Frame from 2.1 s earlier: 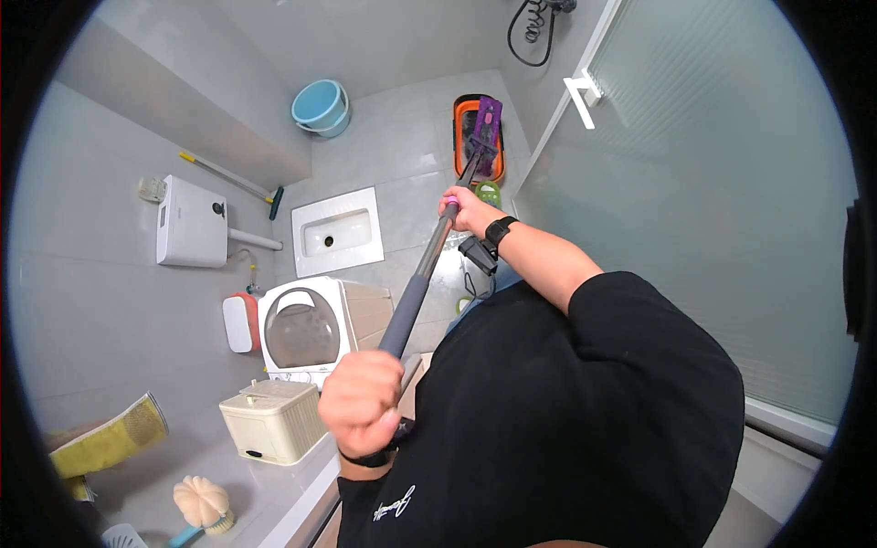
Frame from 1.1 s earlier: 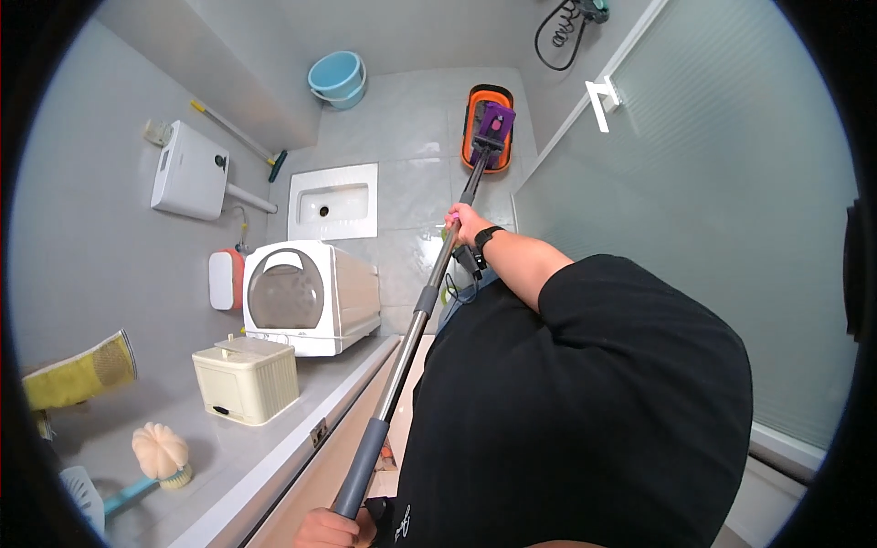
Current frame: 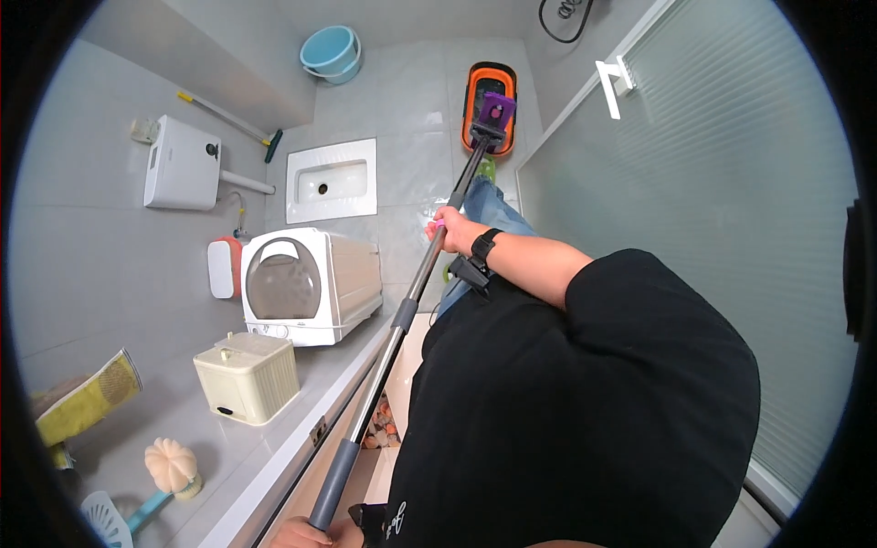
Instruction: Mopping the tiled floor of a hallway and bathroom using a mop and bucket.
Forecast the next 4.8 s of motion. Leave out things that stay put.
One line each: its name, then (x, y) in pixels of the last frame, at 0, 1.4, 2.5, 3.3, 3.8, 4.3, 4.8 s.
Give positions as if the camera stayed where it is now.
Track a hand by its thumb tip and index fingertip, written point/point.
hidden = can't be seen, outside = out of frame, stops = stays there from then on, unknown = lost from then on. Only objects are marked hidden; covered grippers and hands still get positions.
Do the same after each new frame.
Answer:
purple flat mop with metal handle: (417, 288) (469, 171) (473, 120) (470, 115) (465, 122) (464, 139) (454, 113)
left hand: outside (436, 506)/(409, 466) outside outside/(269, 525) (374, 343)/(350, 361) outside/(285, 546) (353, 309)/(339, 327)
right hand: (436, 216)/(436, 221) (457, 153)/(454, 162) (473, 96)/(474, 99) (481, 87)/(482, 90) (465, 104)/(464, 106) (481, 89)/(482, 90) (455, 103)/(457, 102)

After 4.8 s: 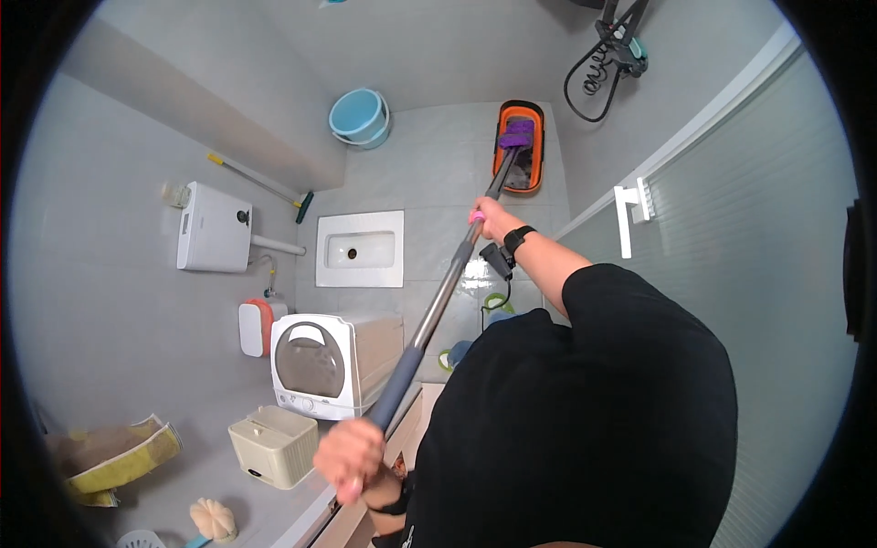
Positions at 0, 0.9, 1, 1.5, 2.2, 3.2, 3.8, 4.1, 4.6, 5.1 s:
purple flat mop with metal handle: (463, 253) (469, 260) (460, 279) (474, 322) (475, 323) (471, 329) (471, 331) (476, 332) (468, 325) (455, 320)
left hand: (360, 476)/(352, 475) (362, 492)/(358, 477) outside outside outside outside outside outside outside outside
right hand: (474, 206)/(476, 206) (473, 226)/(472, 228) (472, 220)/(472, 223) (508, 189)/(508, 192) (509, 177)/(509, 178) (501, 197)/(503, 199) (508, 188)/(510, 195) (508, 197)/(512, 202) (503, 189)/(504, 193) (489, 194)/(492, 197)

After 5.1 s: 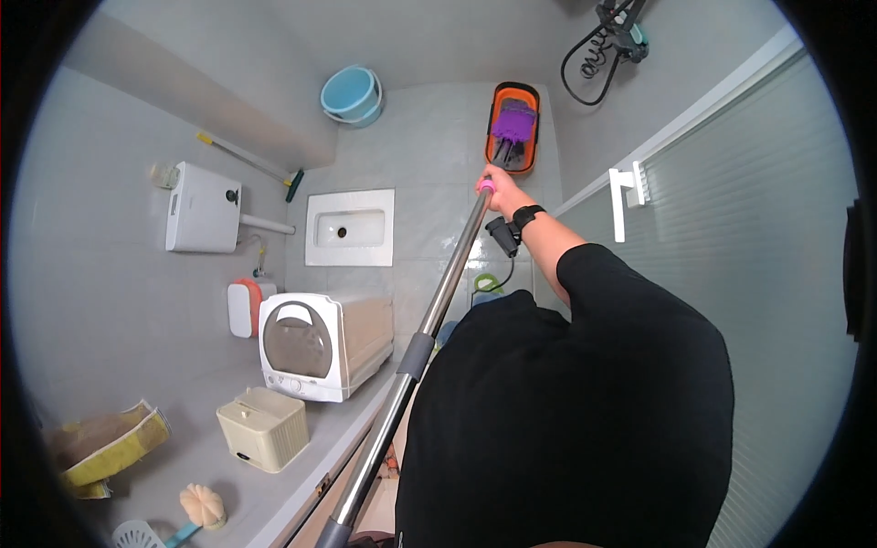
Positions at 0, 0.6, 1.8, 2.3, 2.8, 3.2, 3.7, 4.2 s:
purple flat mop with metal handle: (443, 299) (435, 281) (449, 324) (424, 318) (413, 305) (422, 326) (410, 328) (412, 330)
right hand: (482, 173)/(485, 176) (472, 187)/(475, 189) (512, 173)/(507, 176) (479, 186)/(486, 191) (474, 145)/(479, 152) (489, 153)/(494, 155) (483, 141)/(489, 148) (492, 129)/(499, 132)

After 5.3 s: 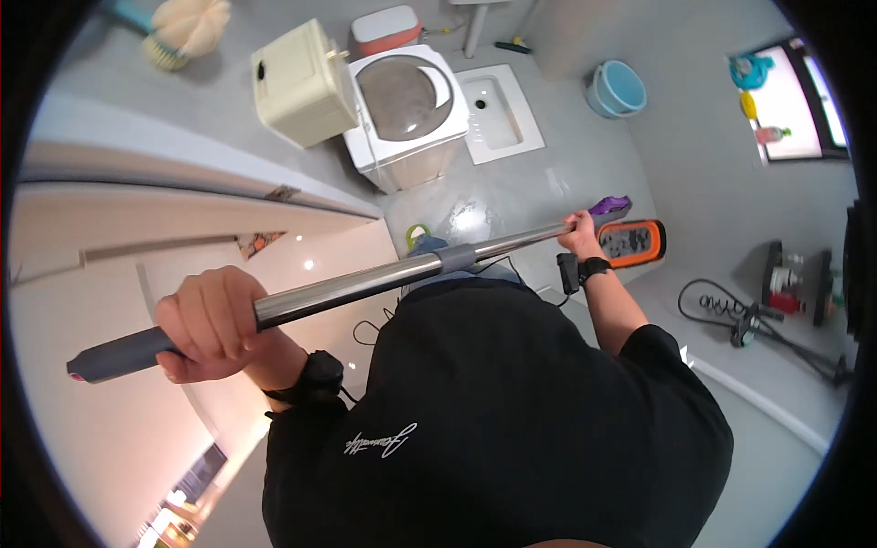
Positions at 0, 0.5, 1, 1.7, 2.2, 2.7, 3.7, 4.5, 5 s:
purple flat mop with metal handle: (458, 256) (374, 390) (363, 423) (250, 465) (192, 416) (171, 437) (133, 457) (149, 492) (152, 496)
right hand: (573, 211)/(575, 218) (430, 241)/(433, 251) (334, 320)/(339, 320) (255, 342)/(259, 344) (221, 368)/(221, 368) (197, 419)/(200, 418) (137, 301)/(142, 303) (166, 490)/(164, 485) (169, 495)/(165, 489)

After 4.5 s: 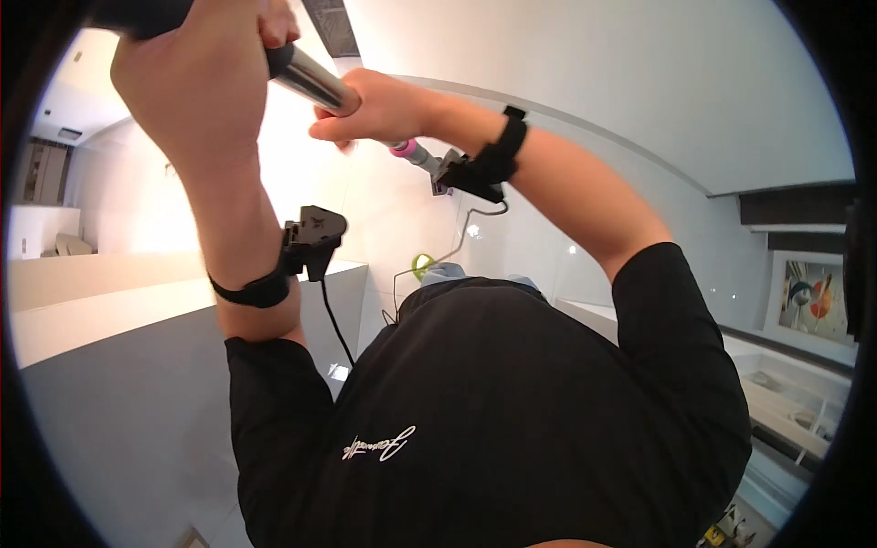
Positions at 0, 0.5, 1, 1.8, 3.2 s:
purple flat mop with metal handle: (351, 104) (328, 92) (403, 124) (414, 116) (440, 56)
left hand: outside outside outside/(241, 18) outside (383, 282)/(375, 286)
right hand: (328, 131)/(346, 121) (309, 134)/(331, 128) (373, 173)/(379, 163) (396, 167)/(395, 161) (436, 16)/(451, 23)

